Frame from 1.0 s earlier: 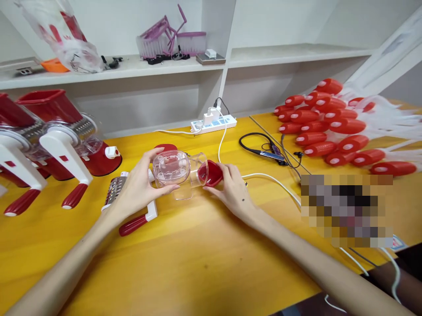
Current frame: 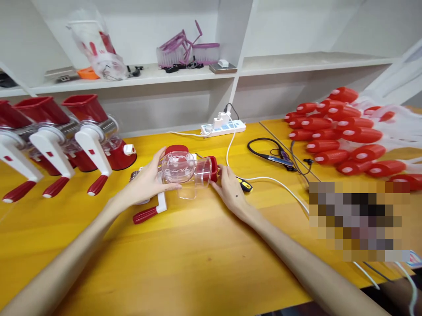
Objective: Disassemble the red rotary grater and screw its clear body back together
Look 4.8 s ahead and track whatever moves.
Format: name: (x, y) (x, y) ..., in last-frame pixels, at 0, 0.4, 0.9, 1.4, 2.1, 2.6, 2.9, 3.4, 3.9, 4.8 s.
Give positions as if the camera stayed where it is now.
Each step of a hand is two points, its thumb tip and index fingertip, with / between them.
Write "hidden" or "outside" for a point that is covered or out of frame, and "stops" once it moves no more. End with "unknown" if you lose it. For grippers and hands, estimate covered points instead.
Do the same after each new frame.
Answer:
metal grating drum: (136, 181) (136, 181) (146, 181) stops
white crank with red grip: (161, 205) (160, 205) (159, 194) stops
black and yellow screwdriver: (243, 184) (243, 184) (243, 184) (243, 184) (243, 184) (243, 184) (243, 184) (231, 186) (240, 192) hidden
left hand: (181, 185)/(167, 147) (150, 211)/(122, 175) (161, 205)/(142, 169) (154, 225)/(138, 198) (172, 269)/(176, 244) (190, 245)/(191, 228) (194, 246)/(192, 225) (194, 236)/(187, 226) (194, 243)/(201, 229) outside
right hand: (208, 179)/(217, 168) (204, 185)/(217, 167) (199, 192)/(213, 161) (202, 195)/(217, 165) (164, 256)/(176, 232) (162, 242)/(172, 218) (188, 230)/(201, 209) (227, 198)/(244, 186) (235, 202)/(250, 192) outside/(176, 277)

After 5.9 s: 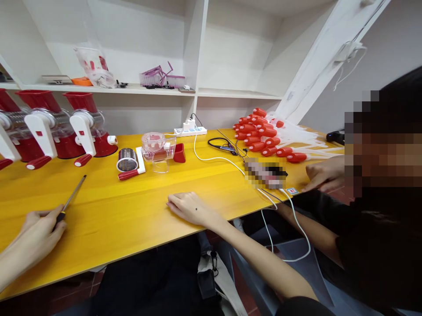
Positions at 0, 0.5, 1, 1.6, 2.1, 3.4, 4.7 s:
red plastic food hopper: (179, 153) (179, 153) (179, 154) (178, 156) (178, 156) (178, 156) (189, 152)
red grater base: (151, 147) (151, 147) (151, 147) (151, 147) (151, 147) (170, 145) (172, 145)
black and yellow screwdriver: (62, 214) (72, 216) stops
left hand: (63, 217)/(66, 214) (98, 220)/(101, 206) (150, 214)/(151, 214) stops
right hand: (167, 212)/(176, 202) (178, 196)/(188, 191) (175, 160)/(183, 150) (177, 162)/(184, 156) (172, 141)/(178, 139) (173, 140)/(180, 142) (186, 153)/(195, 148)

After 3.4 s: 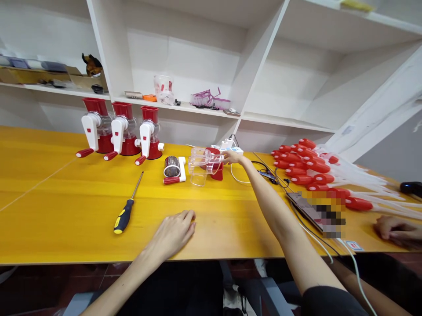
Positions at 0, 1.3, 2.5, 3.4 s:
clear plastic grater body: (200, 164) (200, 164) (217, 161) (217, 164)
red plastic food hopper: (218, 172) (230, 170) (236, 169) (236, 169)
left hand: (192, 223)/(192, 223) (193, 223)/(194, 221) (197, 220)/(194, 220) (187, 168)/(172, 158)
right hand: (217, 156)/(221, 158) (230, 170)/(236, 167) (225, 168)/(224, 169) (232, 167)/(235, 166)

